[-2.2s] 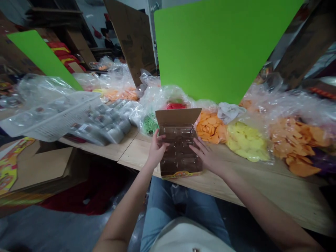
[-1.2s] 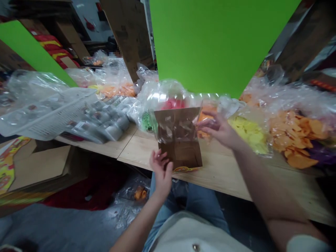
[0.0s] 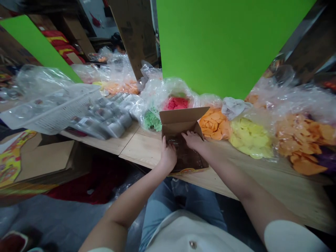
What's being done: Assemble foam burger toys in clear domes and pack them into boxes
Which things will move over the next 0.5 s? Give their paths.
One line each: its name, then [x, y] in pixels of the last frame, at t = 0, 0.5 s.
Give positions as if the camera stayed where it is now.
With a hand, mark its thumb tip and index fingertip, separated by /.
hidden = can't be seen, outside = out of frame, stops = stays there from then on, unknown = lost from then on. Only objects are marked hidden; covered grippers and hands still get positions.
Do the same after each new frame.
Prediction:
left hand: [176, 154]/[174, 144] [176, 158]/[175, 154]

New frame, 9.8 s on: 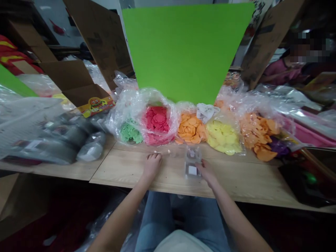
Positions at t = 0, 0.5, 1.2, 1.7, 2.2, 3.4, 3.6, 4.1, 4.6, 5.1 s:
stack of clear clamshell domes: [193, 162] [203, 164] [207, 160] [208, 155] [206, 156] [194, 159] [194, 159] [188, 158] [185, 158] [184, 157]
clear clamshell dome: hidden hidden [240, 163] [271, 177] [274, 178] stops
clear clamshell dome: hidden hidden hidden [230, 158] [257, 177] stops
clear clamshell dome: hidden hidden hidden hidden hidden [226, 158] [220, 159] [227, 165] [222, 165] [221, 167]
clear clamshell dome: [156, 155] [172, 159] [170, 158] [170, 158] [170, 158] [170, 158] [170, 158] [170, 158] [170, 158] [162, 160]
left hand: [161, 160]/[161, 159] [176, 171]/[175, 166] [211, 180]/[212, 174] [241, 173]/[239, 174] [209, 172]/[208, 164] [236, 169]/[229, 167] [226, 178]/[223, 174] [189, 173]/[188, 173] [205, 176]/[206, 164] [163, 175]/[166, 170]
right hand: [196, 163]/[196, 161] [210, 164]/[210, 164] [248, 166]/[248, 168] [282, 179]/[283, 177] [241, 178]/[234, 169] [244, 174]/[242, 165] [242, 177]/[239, 167] [209, 172]/[204, 166] [214, 169]/[211, 161] [189, 173]/[186, 168]

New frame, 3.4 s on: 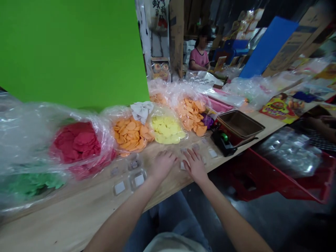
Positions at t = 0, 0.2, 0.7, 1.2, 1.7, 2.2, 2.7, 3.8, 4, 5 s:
stack of clear clamshell domes: [137, 174] [137, 174] [131, 175] [126, 178] [124, 178] [127, 193] [67, 236] outside outside outside
clear clamshell dome: [165, 157] [162, 159] [170, 162] [169, 161] [172, 162] stops
clear clamshell dome: [118, 181] [118, 181] [118, 181] [118, 181] [105, 192] hidden hidden hidden [80, 226] [96, 197]
left hand: [177, 162]/[174, 161] [173, 174]/[171, 171] [134, 193]/[136, 193] [152, 186]/[150, 172] [105, 214]/[110, 203] [131, 205]/[128, 189] [55, 245]/[83, 222] [32, 251]/[61, 230] outside/[36, 244] outside
right hand: [186, 162]/[184, 154] [187, 163]/[184, 155] [155, 180]/[149, 176] [160, 172]/[157, 165] [137, 191]/[134, 186] [137, 201]/[134, 201] outside outside outside/[84, 240] outside/[53, 245]

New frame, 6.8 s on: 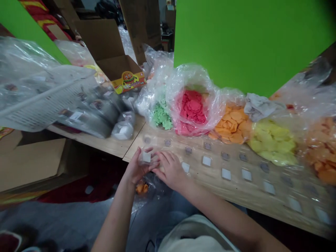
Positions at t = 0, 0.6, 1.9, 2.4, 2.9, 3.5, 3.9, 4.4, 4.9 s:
clear clamshell dome: [318, 205] hidden [326, 205] [322, 204] stops
clear clamshell dome: [245, 167] [245, 167] [245, 167] [245, 167] [241, 166] [230, 167] stops
clear clamshell dome: [207, 155] [207, 155] [207, 155] [207, 155] [207, 155] [208, 157] [190, 159] stops
clear clamshell dome: hidden [151, 149] [161, 151] [161, 151] [161, 151] [158, 150] [140, 144] [142, 141] [144, 144]
clear clamshell dome: hidden [136, 153] [142, 141] [142, 141] [142, 141] [142, 141] [119, 139] [122, 134] [134, 130]
left hand: [141, 149]/[152, 149] [134, 147]/[134, 148] [197, 181]/[203, 175] [196, 183]/[201, 177] [179, 182]/[183, 176] [175, 169]/[168, 154] [123, 141]/[125, 136] [119, 140]/[114, 139] [134, 139]/[134, 140]
right hand: [155, 170]/[156, 158] [147, 165]/[150, 162] outside [280, 188]/[279, 188] [234, 175]/[233, 172] [195, 169]/[194, 164] [190, 167]/[186, 163] [140, 155]/[141, 154] [140, 156]/[141, 153]

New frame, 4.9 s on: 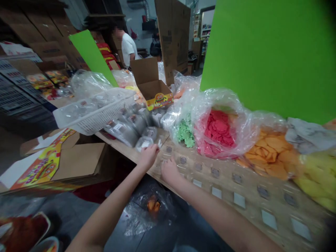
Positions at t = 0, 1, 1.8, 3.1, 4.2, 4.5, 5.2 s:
clear clamshell dome: [216, 184] [252, 191] [307, 211] stops
clear clamshell dome: [167, 157] [198, 170] stops
clear clamshell dome: [160, 143] hidden [192, 168] [192, 168] hidden hidden hidden
handful of orange foam bun slices: hidden hidden hidden [292, 170] outside outside outside
right hand: [163, 169]/[164, 167] [244, 196]/[237, 186] [266, 153]/[267, 139] [299, 169]/[300, 157] outside outside outside

